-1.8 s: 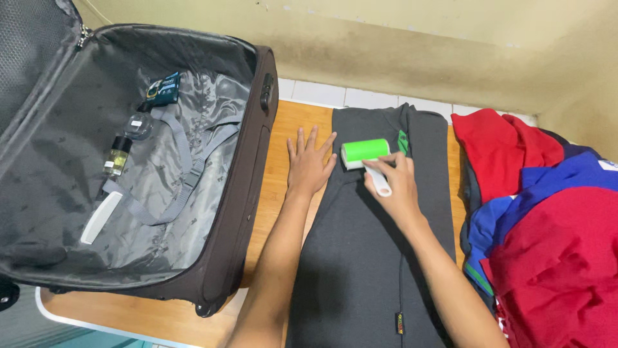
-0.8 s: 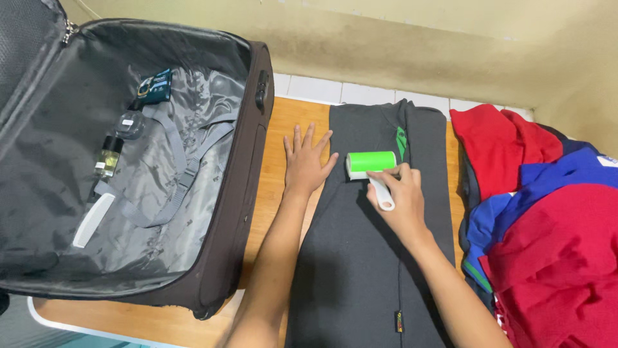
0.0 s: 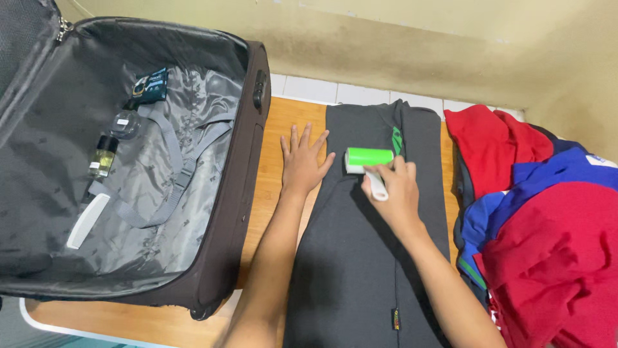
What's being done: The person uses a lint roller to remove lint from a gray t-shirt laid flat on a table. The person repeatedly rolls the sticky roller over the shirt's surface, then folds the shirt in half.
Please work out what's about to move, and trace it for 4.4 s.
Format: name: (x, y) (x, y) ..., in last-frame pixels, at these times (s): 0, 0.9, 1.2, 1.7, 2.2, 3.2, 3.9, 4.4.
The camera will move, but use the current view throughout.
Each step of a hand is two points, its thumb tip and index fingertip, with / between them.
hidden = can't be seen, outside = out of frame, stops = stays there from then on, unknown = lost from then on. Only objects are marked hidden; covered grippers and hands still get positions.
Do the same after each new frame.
green lint roller with white handle: (370, 165) (371, 172) (365, 124) (361, 172) (354, 113) (354, 132) (360, 124) (379, 168)
right hand: (366, 184)/(368, 169) (368, 187)/(368, 172) (361, 135)/(362, 125) (357, 191)/(357, 174) (346, 129)/(349, 116) (348, 148)/(350, 134) (355, 139)/(356, 126) (374, 185)/(375, 170)

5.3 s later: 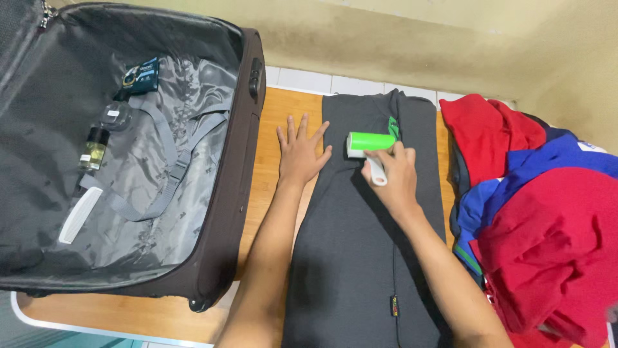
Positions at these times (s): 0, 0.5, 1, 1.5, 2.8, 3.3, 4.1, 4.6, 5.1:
green lint roller with white handle: (372, 150) (369, 125) (365, 147) (287, 127) (282, 128) stops
dark gray t-shirt: (368, 219) (368, 219) (368, 219) (377, 226) (393, 232) (390, 232) (376, 209) (381, 215) (380, 215)
left hand: (330, 148)/(327, 121) (328, 146)/(323, 120) (318, 148)/(323, 140) (303, 260)/(291, 243) outside (380, 316)/(394, 286) (356, 286)/(350, 259) (336, 313)/(340, 291) outside/(389, 332)
right hand: (366, 166)/(367, 152) (360, 141)/(363, 129) (368, 172)/(357, 152) (288, 160)/(272, 143) (398, 137)/(398, 119) (381, 146)/(380, 127) (374, 110)/(378, 89) (373, 168)/(365, 155) (384, 317)/(371, 297)

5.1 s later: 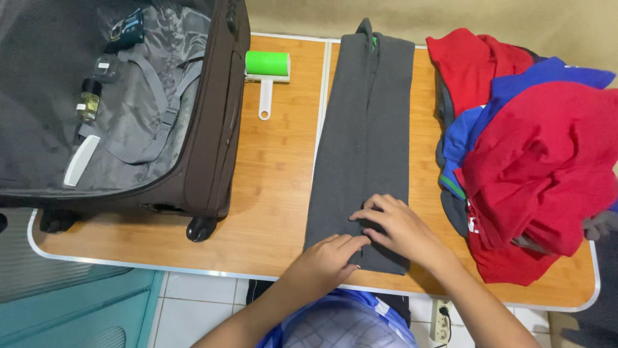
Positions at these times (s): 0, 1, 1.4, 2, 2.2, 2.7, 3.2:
dark gray t-shirt: (366, 150) (377, 154) (377, 162) (374, 158) (373, 162) (375, 161) (370, 155)
left hand: (355, 269)/(368, 240) (371, 301)/(381, 275) (367, 209)/(371, 176) (364, 211)/(368, 174) (356, 145)/(357, 130) (357, 33)/(357, 21) (344, 37)/(344, 21)
right hand: (367, 234)/(354, 215) (402, 269)/(385, 248) (377, 83)/(383, 72) (376, 50)/(385, 52) (370, 44)/(382, 44) (390, 35)/(385, 35) (386, 45)/(393, 22)

